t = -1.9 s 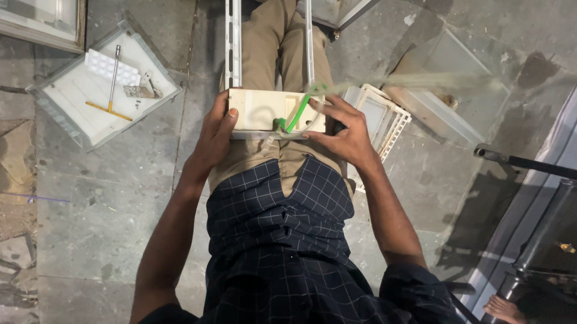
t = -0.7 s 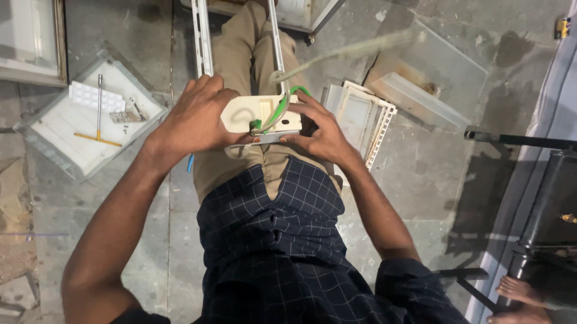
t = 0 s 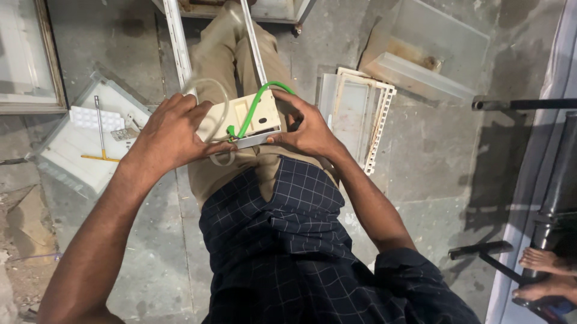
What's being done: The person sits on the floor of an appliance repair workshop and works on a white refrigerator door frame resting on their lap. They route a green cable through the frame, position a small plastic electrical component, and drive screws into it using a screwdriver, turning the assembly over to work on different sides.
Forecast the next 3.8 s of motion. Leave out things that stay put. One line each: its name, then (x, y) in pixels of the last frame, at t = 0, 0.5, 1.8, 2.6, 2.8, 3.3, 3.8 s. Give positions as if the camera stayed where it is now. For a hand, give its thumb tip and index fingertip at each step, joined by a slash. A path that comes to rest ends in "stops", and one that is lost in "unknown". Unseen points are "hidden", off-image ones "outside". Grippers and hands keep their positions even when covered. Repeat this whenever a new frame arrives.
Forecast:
right hand: (263, 141)/(266, 85) (273, 222)/(275, 198) (279, 142)/(284, 97) (254, 141)/(258, 74) (252, 140)/(254, 86) (255, 141)/(257, 96) (256, 143)/(260, 101)

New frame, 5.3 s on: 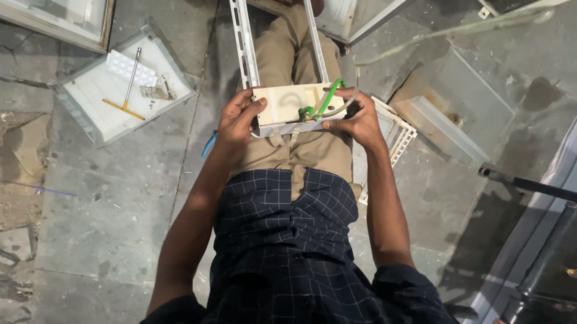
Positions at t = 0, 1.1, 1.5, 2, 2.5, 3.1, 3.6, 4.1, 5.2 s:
white plastic refrigerator door frame: (281, 50) (270, 36) (253, 30) (275, 50) (279, 50) (278, 51) (276, 54) (271, 54) (279, 53)
cream electrical box with green cable: (298, 105) (310, 100) (318, 98) (332, 102) stops
left hand: (268, 95)/(272, 85) (282, 93)/(286, 78) (296, 91)/(290, 74) (325, 148)/(299, 99) (317, 138)/(297, 93) (315, 130)/(302, 90) (315, 130)/(300, 98) (312, 130)/(297, 93) (312, 110)/(308, 101)
right hand: (311, 121)/(321, 82) (284, 140)/(295, 92) (307, 126)/(301, 94) (327, 139)/(318, 114) (332, 130)/(307, 90) (328, 138)/(304, 94) (328, 135)/(306, 90) (326, 138)/(300, 93) (347, 116)/(347, 110)

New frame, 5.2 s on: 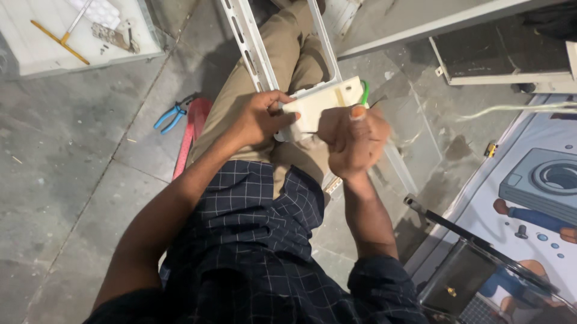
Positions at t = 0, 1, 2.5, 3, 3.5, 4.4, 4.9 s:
white plastic refrigerator door frame: (288, 47) (287, 36) (286, 29) (294, 45) (296, 40) (289, 28) (292, 16)
cream electrical box with green cable: (325, 108) (326, 103) (319, 98) (300, 117) (312, 114) (304, 113) (306, 114)
green-handled screwdriver: (347, 131) (343, 126) (408, 134) (341, 113) (381, 137) (321, 181) (297, 199)
left hand: (305, 114)/(302, 104) (306, 105)/(301, 90) (297, 130)/(283, 94) (270, 146)/(275, 99) (301, 131)/(289, 102) (293, 126)/(283, 99) (283, 126)/(288, 92)
right hand: (353, 132)/(360, 128) (355, 102)/(340, 135) (469, 122)/(408, 146) (371, 92)/(336, 119) (424, 122)/(367, 141) (344, 58)/(317, 80) (279, 208)/(295, 211)

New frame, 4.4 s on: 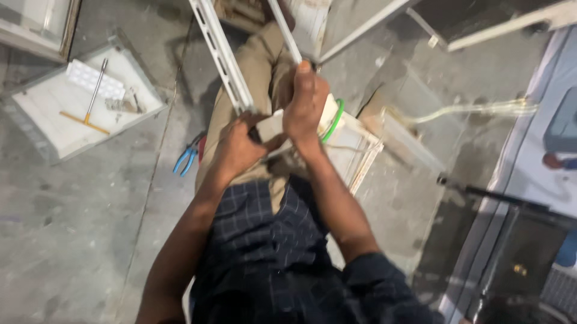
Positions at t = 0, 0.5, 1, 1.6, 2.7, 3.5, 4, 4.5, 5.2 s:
white plastic refrigerator door frame: (254, 54) (253, 44) (256, 49) (272, 53) (277, 54) (275, 58) (274, 63) (271, 64) (263, 68)
cream electrical box with green cable: (290, 124) (292, 125) (285, 122) (261, 124) (276, 122) (278, 123) (279, 125) (278, 126) (278, 131)
green-handled screwdriver: (315, 184) (300, 206) (338, 134) (308, 139) (320, 133) (322, 131) (322, 133) (320, 139) (320, 143)
left hand: (283, 139)/(269, 117) (274, 141)/(270, 110) (260, 153)/(262, 108) (236, 153)/(242, 102) (261, 144)/(264, 107) (264, 149)/(265, 103) (265, 146)/(267, 113) (266, 144)/(267, 108) (272, 153)/(277, 114)
right hand: (303, 66)/(288, 92) (284, 219)/(301, 219) (314, 138)/(323, 111) (283, 152)/(297, 111) (292, 148)/(307, 108) (294, 151)/(308, 99) (295, 151)/(305, 107) (291, 149)/(309, 106) (292, 160)/(301, 116)

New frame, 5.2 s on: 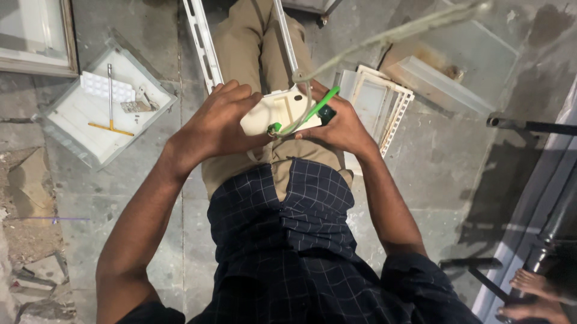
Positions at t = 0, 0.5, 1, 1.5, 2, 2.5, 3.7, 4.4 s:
white plastic refrigerator door frame: (243, 45) (252, 48) (257, 54) (259, 64) (258, 60) (261, 61) (248, 49) (246, 53)
cream electrical box with green cable: (275, 112) (280, 120) (286, 139) (288, 154) (284, 146) (285, 145) (274, 110) (268, 104)
green-handled screwdriver: (325, 114) (326, 93) (410, 102) (362, 129) (324, 147) (328, 156) (329, 103) (324, 93)
left hand: (271, 138)/(266, 96) (268, 151)/(264, 101) (275, 161)/(271, 119) (275, 171)/(275, 138) (277, 169)/(275, 127) (277, 168)/(276, 125) (275, 137)/(261, 88) (279, 121)/(257, 92)
right hand: (298, 139)/(300, 89) (306, 103)/(300, 96) (403, 91)/(402, 112) (411, 104)/(373, 145) (344, 159)/(339, 168) (343, 178)/(334, 178) (308, 101)/(306, 85) (303, 91)/(302, 71)

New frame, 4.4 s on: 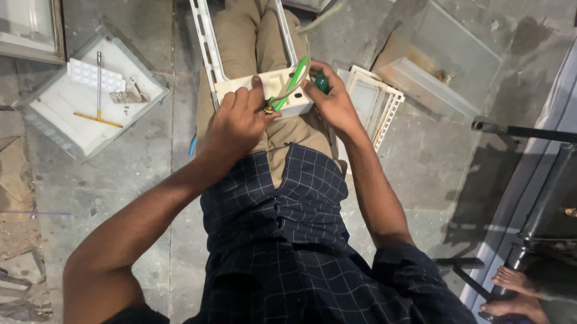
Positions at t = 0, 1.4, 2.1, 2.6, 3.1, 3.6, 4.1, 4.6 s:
white plastic refrigerator door frame: (245, 40) (250, 47) (267, 20) (266, 21) (266, 23) (265, 19) (266, 22) (269, 12)
cream electrical box with green cable: (265, 94) (270, 100) (253, 92) stops
green-handled screwdriver: (321, 86) (318, 78) (316, 89) (358, 63) (388, 80) (355, 74) (325, 86) (330, 85)
left hand: (277, 110)/(255, 80) (291, 122)/(271, 75) (272, 94)/(265, 70) (272, 97)/(262, 72) (275, 99)/(264, 79) (275, 98)/(266, 80) (278, 92)/(267, 65) (274, 94)/(269, 73)
right hand: (300, 83)/(300, 63) (294, 67)/(297, 75) (293, 75)/(288, 74) (384, 31)/(355, 71) (435, 55)/(384, 96) (388, 47)/(360, 89) (346, 67)/(330, 101) (359, 60)/(335, 84)

